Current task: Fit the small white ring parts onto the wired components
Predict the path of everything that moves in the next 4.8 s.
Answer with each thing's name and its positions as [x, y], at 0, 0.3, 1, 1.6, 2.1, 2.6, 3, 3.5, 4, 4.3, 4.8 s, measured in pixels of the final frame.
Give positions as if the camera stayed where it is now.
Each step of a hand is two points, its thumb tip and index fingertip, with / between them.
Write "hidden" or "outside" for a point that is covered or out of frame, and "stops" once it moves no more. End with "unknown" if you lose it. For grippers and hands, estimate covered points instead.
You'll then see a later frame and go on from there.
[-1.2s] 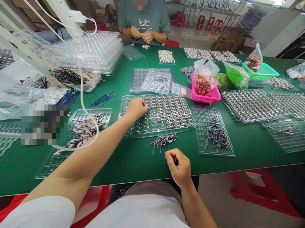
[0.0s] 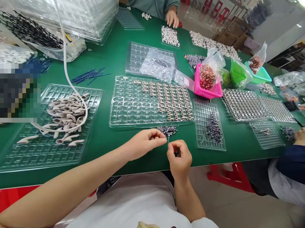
white earbud shell: hidden hidden hidden hidden hidden [161, 135] [163, 140] [165, 142] [165, 141] [165, 141] [165, 143]
thin dark wired component: [168, 141] [167, 146] [165, 147] [168, 149] [169, 148] [172, 145] [173, 145] [174, 144] [173, 144] [172, 144] [169, 145]
left hand: [167, 140]/[164, 141] [169, 144]/[166, 144] [161, 147]/[161, 150] [166, 149]/[162, 152] [165, 148]/[161, 151] [156, 139]/[163, 135] [166, 138]/[168, 139] [169, 144]/[169, 144] [169, 144]/[168, 144] [168, 145]/[168, 144] [165, 146]/[168, 144]
right hand: [171, 145]/[170, 148] [167, 147]/[166, 148] [168, 149]/[167, 150] [172, 150]/[171, 152] [173, 150]/[173, 152] [177, 147]/[177, 149] [178, 147]/[177, 149] [178, 147]/[177, 148] [176, 148]/[176, 148] [175, 148]/[175, 148] [171, 147]/[170, 149]

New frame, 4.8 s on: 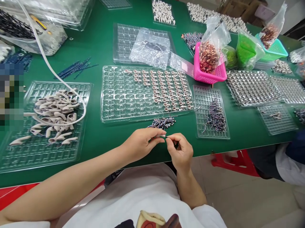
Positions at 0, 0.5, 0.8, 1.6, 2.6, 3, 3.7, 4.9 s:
white earbud shell: [162, 136] [161, 136] [162, 137] [163, 137] [162, 139] [167, 136] [85, 107] hidden
thin dark wired component: [166, 137] [165, 138] [164, 138] [165, 139] [164, 140] [166, 136] [90, 106] hidden
left hand: [162, 139]/[166, 135] [162, 139]/[166, 136] [162, 138]/[166, 136] [164, 139]/[167, 134] [165, 142]/[168, 136] [163, 138]/[163, 136] [79, 110]/[85, 111] [149, 81]/[146, 84]

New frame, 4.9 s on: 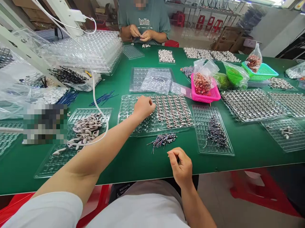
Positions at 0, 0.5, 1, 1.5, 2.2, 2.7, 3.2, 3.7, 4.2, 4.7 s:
white earbud shell: hidden [155, 135] [158, 136] [156, 136] [160, 148] [157, 149] [157, 150] [157, 150] [158, 149] [158, 146]
thin dark wired component: hidden [167, 146] [170, 146] [166, 143] [165, 147] [163, 150] [163, 154] [163, 153] [166, 153] [170, 151]
left hand: [154, 104]/[152, 106] [156, 138]/[158, 131] [157, 137]/[160, 138] [155, 137]/[159, 137] [166, 151]/[166, 151] [163, 152]/[161, 155] [162, 152]/[160, 157] [163, 153]/[159, 157] [164, 153]/[160, 158] [161, 148]/[161, 152]
right hand: [171, 154]/[168, 156] [171, 148]/[165, 144] [175, 150]/[170, 147] [169, 146]/[166, 148] [168, 146]/[167, 149] [166, 153]/[165, 149] [167, 157]/[165, 156] [167, 155]/[166, 156] [171, 155]/[170, 157] [178, 152]/[176, 154]

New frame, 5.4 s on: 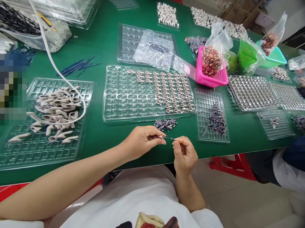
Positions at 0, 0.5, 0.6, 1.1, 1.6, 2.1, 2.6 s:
white earbud shell: [161, 137] [162, 137] [163, 137] [164, 138] [165, 140] stops
left hand: [165, 140]/[166, 139] [165, 142]/[160, 139] [165, 141]/[162, 138] [166, 142]/[164, 138] [166, 144]/[165, 140] [167, 144]/[164, 142] [168, 147]/[166, 141]
right hand: [175, 143]/[174, 143] [172, 143]/[171, 142] [172, 143]/[170, 142] [169, 142]/[167, 143] [168, 144]/[166, 140] [168, 144]/[166, 142] [168, 144]/[168, 143]

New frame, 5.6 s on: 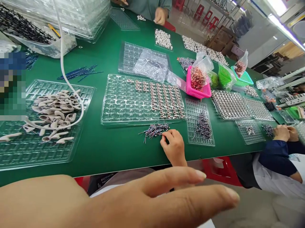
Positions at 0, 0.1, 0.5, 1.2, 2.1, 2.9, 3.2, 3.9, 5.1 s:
thin dark wired component: [162, 134] [163, 134] [167, 140] [164, 139] [164, 139] [167, 139] [167, 139] [163, 142] [164, 140]
white earbud shell: hidden hidden hidden hidden [155, 107] [156, 113] [159, 133] hidden hidden
right hand: [167, 137]/[163, 135] [167, 138]/[164, 136] [170, 141]/[168, 140] [170, 142]/[168, 140] [170, 143]/[168, 141] [172, 142]/[170, 139] [173, 142]/[171, 141] [165, 147]/[163, 145] [168, 143]/[166, 143]

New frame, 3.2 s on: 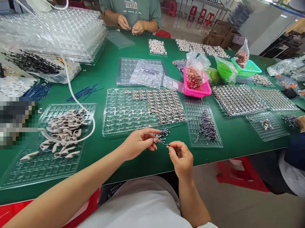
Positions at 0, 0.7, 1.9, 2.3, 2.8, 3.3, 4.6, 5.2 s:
thin dark wired component: [165, 144] [159, 149] [161, 146] [162, 146] [166, 144] [166, 144] [164, 144] [163, 145]
left hand: [157, 140]/[161, 134] [158, 148]/[155, 149] [156, 147]/[156, 150] [155, 146]/[155, 150] [151, 141]/[156, 141] [157, 145]/[157, 141] stops
right hand: [171, 147]/[170, 146] [163, 154]/[160, 152] [166, 149]/[164, 149] [168, 148]/[166, 148] [171, 146]/[170, 146] [173, 146]/[172, 145] [169, 147]/[167, 147] [166, 148]/[165, 148]

